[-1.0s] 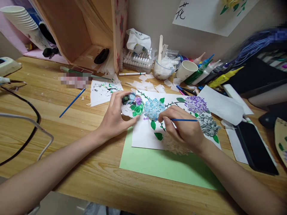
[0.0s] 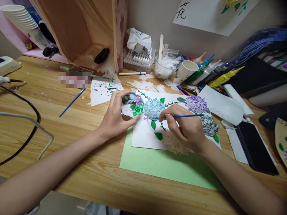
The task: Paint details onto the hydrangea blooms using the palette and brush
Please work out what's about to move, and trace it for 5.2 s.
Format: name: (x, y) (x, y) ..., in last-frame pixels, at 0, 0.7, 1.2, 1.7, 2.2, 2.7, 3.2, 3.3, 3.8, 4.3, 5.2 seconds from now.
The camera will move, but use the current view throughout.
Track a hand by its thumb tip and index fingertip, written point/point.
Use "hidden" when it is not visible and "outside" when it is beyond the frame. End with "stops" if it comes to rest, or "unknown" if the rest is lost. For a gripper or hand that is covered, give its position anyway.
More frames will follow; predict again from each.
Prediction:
blue paintbrush: (177, 117) (182, 117) (193, 122) (176, 119) (177, 118) (176, 119) (173, 119) stops
right hand: (165, 115)/(160, 121) (173, 116)/(162, 115) (180, 117)/(169, 123) (167, 117)/(161, 123) (168, 116)/(161, 122) (166, 116)/(159, 122) (165, 117)/(159, 123) (165, 117)/(158, 123) (164, 118)/(157, 123) (164, 119)/(156, 124) (165, 118)/(159, 124)

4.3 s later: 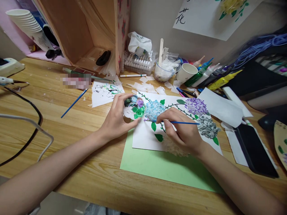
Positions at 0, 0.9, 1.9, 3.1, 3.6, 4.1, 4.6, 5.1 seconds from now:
blue paintbrush: (173, 122) (173, 122) (175, 122) (179, 120) (180, 118) (195, 120) (177, 121) (176, 121)
right hand: (164, 121)/(157, 125) (166, 119)/(159, 125) (165, 120)/(159, 126) (169, 118)/(161, 125) (172, 116)/(161, 115) (182, 116)/(170, 120) (168, 119)/(161, 125) (168, 119)/(161, 125)

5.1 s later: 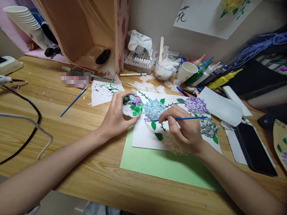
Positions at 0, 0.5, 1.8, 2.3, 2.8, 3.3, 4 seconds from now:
blue paintbrush: (177, 119) (177, 118) (175, 119) (176, 119) (176, 118) (176, 117) (183, 116)
right hand: (168, 117)/(161, 124) (169, 117)/(161, 124) (167, 117)/(160, 124) (167, 118)/(160, 124) (168, 117)/(160, 123) (167, 116)/(160, 123) (176, 112)/(166, 120)

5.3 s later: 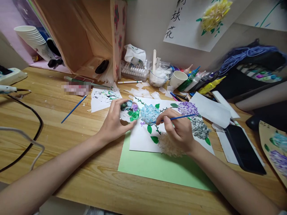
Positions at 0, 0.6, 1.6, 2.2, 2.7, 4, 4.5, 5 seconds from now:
right hand: (165, 117)/(158, 125) (162, 117)/(156, 125) (162, 116)/(157, 124) (161, 117)/(155, 125) (161, 117)/(156, 124) (161, 117)/(156, 124) (163, 117)/(157, 124) (164, 116)/(155, 117)

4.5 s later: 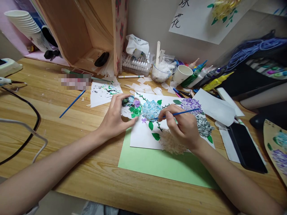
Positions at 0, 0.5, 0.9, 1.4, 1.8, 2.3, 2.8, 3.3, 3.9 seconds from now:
blue paintbrush: (173, 115) (176, 114) (186, 115) (169, 116) (170, 116) (170, 117) (169, 117) (172, 118) (169, 119)
right hand: (167, 114)/(160, 121) (168, 113)/(158, 113) (178, 112)/(165, 117) (163, 115)/(158, 122) (164, 115)/(158, 123) (163, 115)/(158, 122) (163, 116)/(158, 123) (164, 116)/(158, 122) (162, 118)/(155, 124)

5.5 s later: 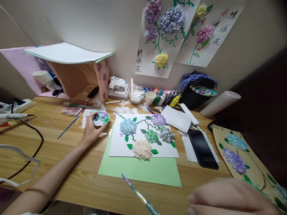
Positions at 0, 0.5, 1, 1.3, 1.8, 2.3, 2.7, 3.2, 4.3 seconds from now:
small paint palette with green and purple paint: (101, 118) (106, 121) (107, 124) (107, 125) (123, 110) (132, 108) (130, 109) (129, 107) (124, 101)
blue paintbrush: hidden hidden (155, 119) (146, 123) (171, 91) (168, 95) (165, 94) (171, 98) (186, 96)
left hand: (107, 123)/(98, 113) (110, 127)/(104, 114) (111, 132)/(106, 116) (110, 132)/(106, 116) (126, 120)/(123, 98) (132, 119)/(135, 92) (131, 122)/(134, 92) (130, 120)/(134, 91) (126, 112)/(128, 87)

